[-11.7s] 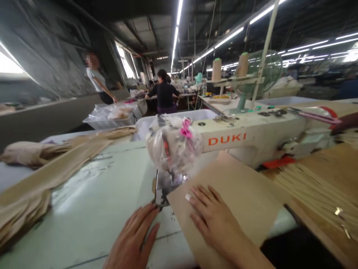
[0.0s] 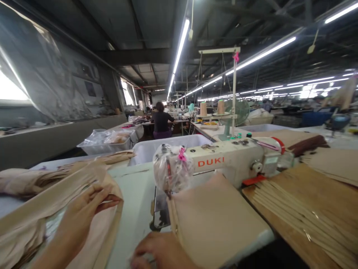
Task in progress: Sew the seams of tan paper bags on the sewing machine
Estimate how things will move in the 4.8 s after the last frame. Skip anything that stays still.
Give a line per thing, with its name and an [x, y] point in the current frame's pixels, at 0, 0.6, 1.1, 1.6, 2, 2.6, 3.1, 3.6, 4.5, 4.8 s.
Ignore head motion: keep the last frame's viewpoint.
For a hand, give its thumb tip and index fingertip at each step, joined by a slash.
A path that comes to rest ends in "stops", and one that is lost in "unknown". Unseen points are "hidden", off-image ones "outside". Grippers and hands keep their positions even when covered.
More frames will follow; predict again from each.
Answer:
tan rectangular panel: [218, 220] [217, 207] [220, 212] [224, 223] [222, 229] [219, 227] [223, 231] [222, 226] [213, 203] [212, 201]
tan panel with slit: [101, 220] [137, 221] [137, 240] [142, 251] [142, 260] outside outside [139, 258] [140, 223] [140, 222]
left hand: [114, 187]/[112, 191] [158, 190]/[160, 187] [160, 228]/[167, 213] [171, 212]/[174, 205] [171, 220]/[170, 210] [175, 245]/[175, 219] [175, 248]/[175, 221] [175, 250]/[176, 219] [172, 228]/[172, 204] [174, 229]/[173, 205]
right hand: [149, 250]/[149, 248] [177, 221]/[170, 208] [179, 231]/[171, 214] [182, 253]/[175, 225] [182, 245]/[172, 222] [183, 235]/[175, 229] [180, 236]/[174, 230] [185, 210]/[179, 209] [179, 211]/[171, 205] [179, 212]/[171, 206]

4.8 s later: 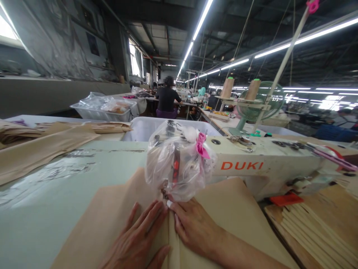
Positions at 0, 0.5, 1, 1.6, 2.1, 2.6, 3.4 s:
tan rectangular panel: [229, 220] [238, 244] [246, 260] [243, 261] outside outside [242, 261]
tan panel with slit: [117, 228] [107, 259] outside hidden hidden outside outside
left hand: [165, 244]/[169, 210] [161, 268]/[171, 230] unknown
right hand: [176, 220]/[166, 209] [179, 220]/[169, 209] outside outside outside outside outside

